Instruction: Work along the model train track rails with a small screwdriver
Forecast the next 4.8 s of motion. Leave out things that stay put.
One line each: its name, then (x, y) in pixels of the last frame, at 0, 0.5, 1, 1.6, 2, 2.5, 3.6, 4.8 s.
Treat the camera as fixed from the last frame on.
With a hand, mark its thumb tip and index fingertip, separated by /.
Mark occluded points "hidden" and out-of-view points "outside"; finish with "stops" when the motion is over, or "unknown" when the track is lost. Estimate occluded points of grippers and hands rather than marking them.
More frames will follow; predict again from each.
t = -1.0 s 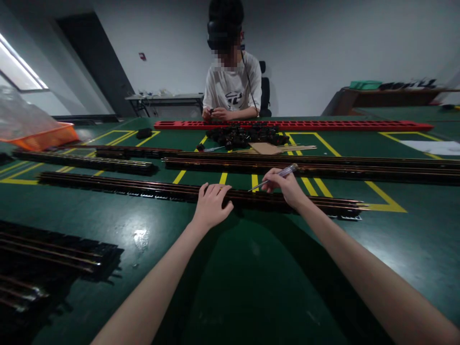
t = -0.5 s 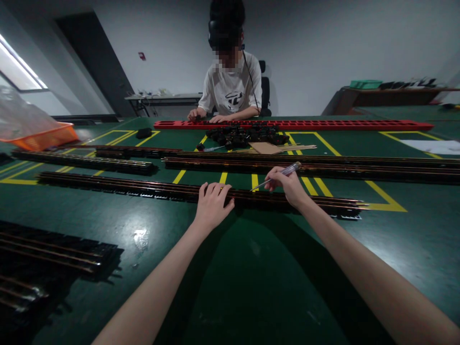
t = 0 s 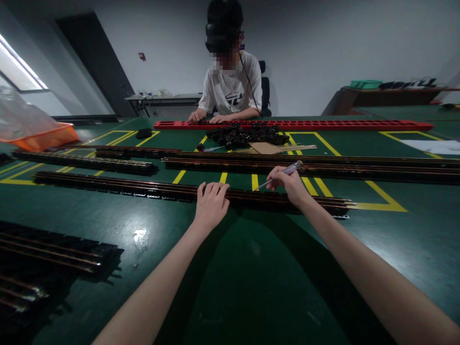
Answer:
long black model train track: (194, 192) (192, 192) (187, 192) (184, 192) (184, 192) (184, 192) (181, 191) (178, 191)
left hand: (224, 196)/(229, 187) (222, 196)/(229, 188) (219, 196)/(228, 188) (230, 201)/(231, 189) (234, 200)/(230, 189) (234, 199)/(230, 189) (228, 196)/(229, 187) (225, 195)/(229, 187)

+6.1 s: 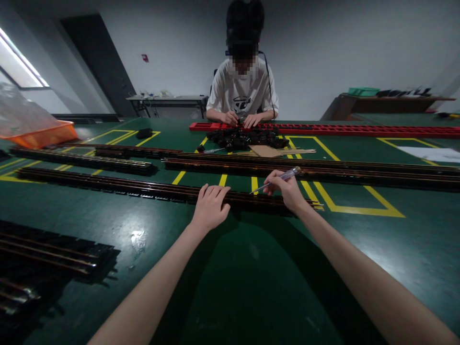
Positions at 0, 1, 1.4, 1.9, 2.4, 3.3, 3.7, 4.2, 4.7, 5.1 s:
long black model train track: (170, 191) (169, 191) (165, 191) (163, 190) (162, 190) (158, 190) (158, 190) (158, 191) (154, 189) (152, 189)
right hand: (267, 178)/(268, 184) (268, 178)/(268, 184) (274, 177)/(273, 182) (279, 176)/(277, 182) (276, 175)/(276, 182) (268, 177)/(266, 183) (268, 177)/(267, 183) (267, 177)/(267, 183) (274, 177)/(272, 182) (278, 175)/(276, 182)

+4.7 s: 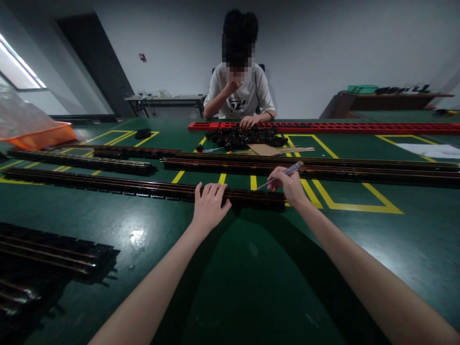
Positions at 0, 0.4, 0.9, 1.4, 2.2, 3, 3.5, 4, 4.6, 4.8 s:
small clear-handled screwdriver: (282, 174) (285, 175) (286, 174) (286, 175) (282, 176) (291, 175) (291, 174) (290, 175) (295, 174) (296, 177)
long black model train track: (153, 189) (151, 189) (151, 189) (151, 188) (145, 188) (143, 187) stops
left hand: (227, 198)/(226, 186) (224, 197)/(226, 187) (224, 198)/(226, 188) (224, 197)/(226, 188) (216, 198)/(227, 188) (230, 200)/(227, 189) stops
right hand: (273, 175)/(270, 180) (276, 173)/(275, 180) (276, 173)/(276, 180) (276, 174)/(275, 180) (273, 175)/(271, 181) (283, 174)/(282, 181) (282, 174)/(282, 180) (282, 173)/(281, 179) (287, 172)/(286, 179) (289, 172)/(290, 181)

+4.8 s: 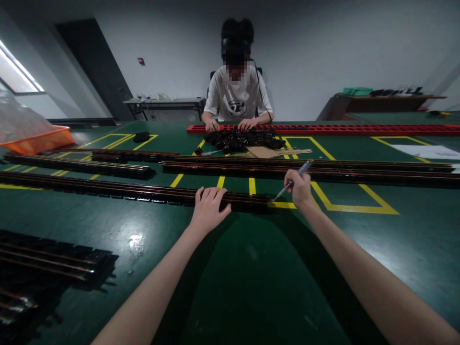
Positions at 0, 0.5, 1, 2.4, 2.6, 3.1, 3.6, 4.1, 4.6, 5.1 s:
small clear-handled screwdriver: (294, 179) (265, 187) (248, 200) (152, 229) (140, 230) (128, 237) (214, 214) (292, 192) (287, 177) (287, 177)
long black model train track: (140, 193) (133, 192) (121, 194) outside outside outside (50, 228) stops
long black model train track: (315, 175) (315, 175) (315, 175) (315, 175) (315, 175) (315, 175) (315, 175) (315, 175) (315, 175) (304, 174)
left hand: (229, 203)/(227, 192) (228, 203)/(227, 192) (230, 202)/(226, 192) (112, 228)/(128, 215) (94, 231)/(113, 219) (75, 236)/(98, 221) (180, 215)/(190, 209) (256, 196)/(255, 184) (246, 173)/(241, 163) (248, 175)/(242, 167)
right hand: (287, 174)/(288, 183) (256, 183)/(253, 184) (241, 202)/(243, 199) (148, 233)/(145, 231) (133, 237)/(130, 233) (117, 241)/(119, 238) (207, 219)/(205, 213) (287, 194)/(286, 187) (279, 179)/(282, 172) (281, 177)/(285, 175)

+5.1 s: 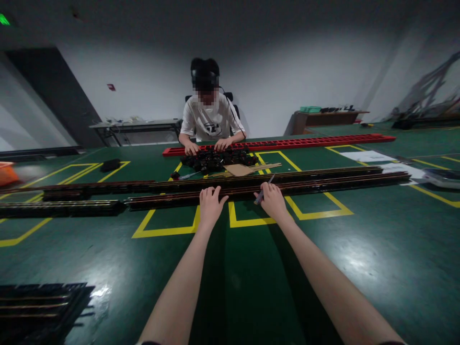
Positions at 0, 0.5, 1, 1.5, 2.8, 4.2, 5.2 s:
small clear-handled screwdriver: (262, 193) (265, 199) (270, 217) (248, 221) (243, 219) (240, 225) (247, 226)
long black model train track: (273, 191) (280, 206) (296, 231) (285, 223) (292, 226) (295, 231) (259, 235)
left hand: (226, 195)/(220, 188) (225, 205)/(220, 198) (219, 223)/(220, 212) (197, 223)/(192, 215) (226, 226)/(227, 212) (216, 226)/(210, 217) (163, 219)/(173, 218)
right hand: (257, 193)/(260, 191) (256, 199)/(262, 197) (261, 218)/(267, 214) (238, 224)/(243, 219) (236, 221)/(239, 219) (230, 228)/(237, 222) (237, 224)/(233, 218)

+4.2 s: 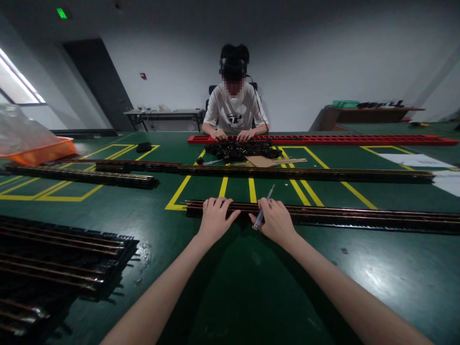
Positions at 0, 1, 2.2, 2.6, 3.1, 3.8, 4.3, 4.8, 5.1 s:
small clear-handled screwdriver: (262, 212) (270, 213) (213, 215) (213, 214) (219, 209) (221, 208) (222, 202) stops
long black model train track: (331, 217) (306, 215) (284, 213) stops
left hand: (238, 210)/(232, 202) (190, 197)/(198, 198) (187, 197)/(196, 198) (188, 197)/(195, 198) (187, 197)/(195, 198) (187, 197)/(196, 198) (188, 197)/(196, 199) stops
right hand: (251, 213)/(258, 209) (260, 210)/(256, 204) (196, 212)/(197, 211) (199, 214)/(196, 212) (199, 208)/(203, 208) (202, 207)/(207, 209) stops

